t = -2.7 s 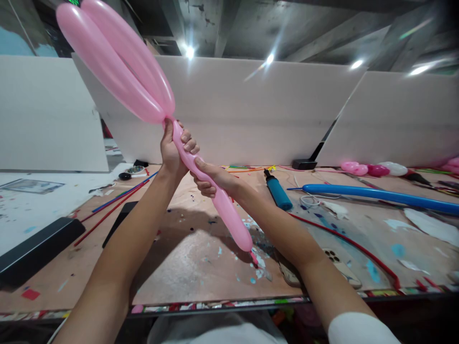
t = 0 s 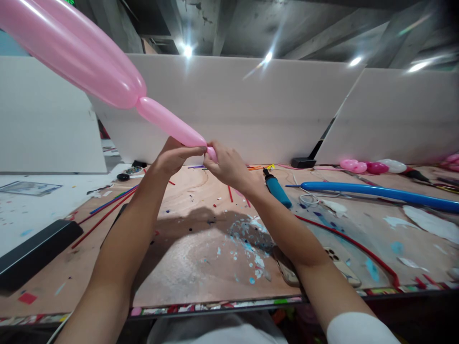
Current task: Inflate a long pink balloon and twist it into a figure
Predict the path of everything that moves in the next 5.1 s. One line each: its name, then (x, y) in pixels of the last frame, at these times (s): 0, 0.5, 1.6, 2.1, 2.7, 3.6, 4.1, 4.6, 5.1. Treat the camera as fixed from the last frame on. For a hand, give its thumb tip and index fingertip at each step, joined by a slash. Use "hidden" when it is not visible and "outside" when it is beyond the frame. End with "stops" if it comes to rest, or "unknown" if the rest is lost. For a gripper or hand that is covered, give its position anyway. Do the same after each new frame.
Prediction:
pink twisted long balloon: (140, 102) (143, 106) (175, 126) (177, 125) (201, 118) (194, 129) (183, 126) (179, 132) (175, 130)
left hand: (209, 150)/(200, 143) (209, 142)/(203, 143) (156, 117)/(151, 112) (146, 120)/(153, 122) (171, 130)/(175, 130) (184, 134)/(173, 128) (185, 134)/(179, 128) (182, 131)/(187, 133) (177, 130)/(185, 131)
right hand: (207, 156)/(205, 152) (206, 155)/(206, 141) (214, 148)/(218, 144) (216, 151)/(218, 149) (235, 142)/(233, 148) (221, 148)/(225, 155) (217, 151)/(220, 157) (209, 167)/(213, 171) (215, 166)/(211, 165)

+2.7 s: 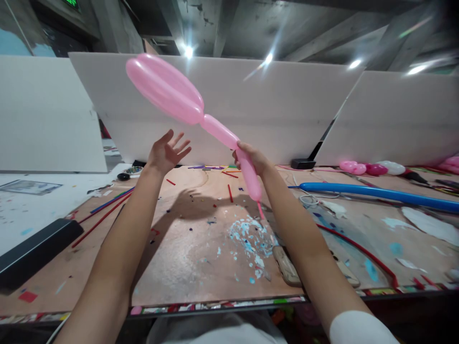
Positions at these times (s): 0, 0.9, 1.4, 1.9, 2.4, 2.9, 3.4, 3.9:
pink twisted long balloon: (202, 118) (195, 129) (184, 126) (180, 132) (177, 130) (177, 131) (178, 132) (191, 140)
left hand: (173, 130)/(177, 130) (186, 135)/(174, 128) (186, 134)/(180, 129) (184, 131)/(188, 133) (178, 130)/(187, 131) (180, 131)/(186, 131) (180, 133)/(187, 133) (193, 137)/(195, 138)
right hand: (236, 142)/(234, 149) (222, 149)/(226, 155) (218, 151)/(221, 157) (210, 167)/(214, 171) (216, 166)/(212, 165) (215, 168)/(213, 169) (215, 166)/(210, 166) (220, 167)/(219, 171)

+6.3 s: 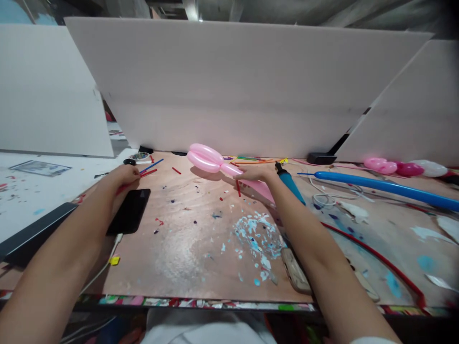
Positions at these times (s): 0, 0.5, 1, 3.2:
pink twisted long balloon: (222, 166) (221, 166) (218, 152) (202, 124)
uninflated red balloon: (141, 176) (101, 175) (33, 173) hidden
right hand: (235, 178)/(231, 171) (233, 177)/(232, 168) (232, 168)/(229, 164) (221, 159)/(217, 123)

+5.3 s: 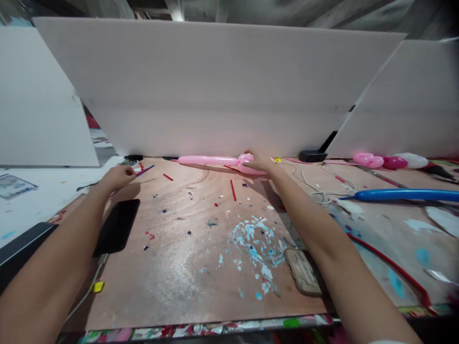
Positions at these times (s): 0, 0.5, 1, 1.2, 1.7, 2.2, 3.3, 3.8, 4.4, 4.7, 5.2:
pink twisted long balloon: (233, 161) (226, 149) (198, 96) (203, 105) (229, 111) (237, 124) (273, 92) (292, 80) (290, 96) (288, 101) (302, 78)
left hand: (134, 177)/(131, 177) (205, 161)/(200, 141) (204, 113)/(204, 113) (209, 120)/(208, 122) (230, 137)/(226, 132) (233, 145)/(232, 129) (224, 146)/(224, 141) (224, 149)/(219, 157) (239, 155)/(236, 157) (239, 156)/(236, 152) (232, 150)/(227, 172)
right hand: (241, 164)/(244, 156) (243, 151)/(235, 139) (234, 113)/(234, 97) (222, 136)/(221, 123) (216, 150)/(212, 134) (208, 162)/(208, 151) (229, 130)/(228, 132) (263, 100)/(251, 109) (272, 104)/(250, 126) (269, 105)/(246, 129) (274, 96)/(249, 120)

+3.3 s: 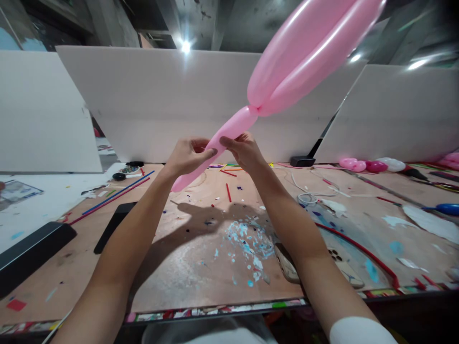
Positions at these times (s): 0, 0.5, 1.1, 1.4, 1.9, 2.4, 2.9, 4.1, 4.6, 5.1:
pink twisted long balloon: (255, 110) (268, 101) (269, 112) (267, 116) (275, 100) (287, 83) (277, 82) (267, 67) (249, 84) (242, 113)
left hand: (218, 152)/(218, 148) (218, 154)/(214, 161) (230, 159)/(229, 161) (231, 160)/(229, 157) (224, 155)/(221, 174) (236, 156)/(224, 175) (234, 158)/(222, 176) (220, 174)/(219, 166) (213, 167)/(214, 154) (211, 155)/(208, 155)
right hand: (221, 139)/(221, 140) (247, 115)/(240, 122) (256, 118)/(239, 135) (253, 119)/(236, 137) (256, 113)/(238, 130) (254, 113)/(239, 130) (250, 113)/(238, 133) (241, 112)/(227, 120) (229, 126)/(222, 126) (236, 121)/(227, 125)

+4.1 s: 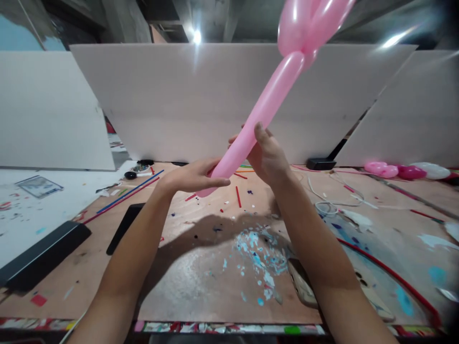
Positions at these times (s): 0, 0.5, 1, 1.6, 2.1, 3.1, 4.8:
pink twisted long balloon: (296, 59) (271, 80) (259, 114) (253, 126) (243, 131) (242, 131) (249, 113)
left hand: (231, 181)/(229, 171) (223, 172)/(225, 157) (222, 160)/(218, 158) (220, 165)/(217, 163) (224, 163)/(222, 161) (227, 159)/(221, 157) (234, 156)/(227, 149)
right hand: (259, 114)/(241, 122) (244, 130)/(236, 128) (253, 124)/(240, 127) (244, 130)/(237, 134) (237, 138)/(231, 138) (239, 141)/(229, 144) (225, 149)/(233, 138)

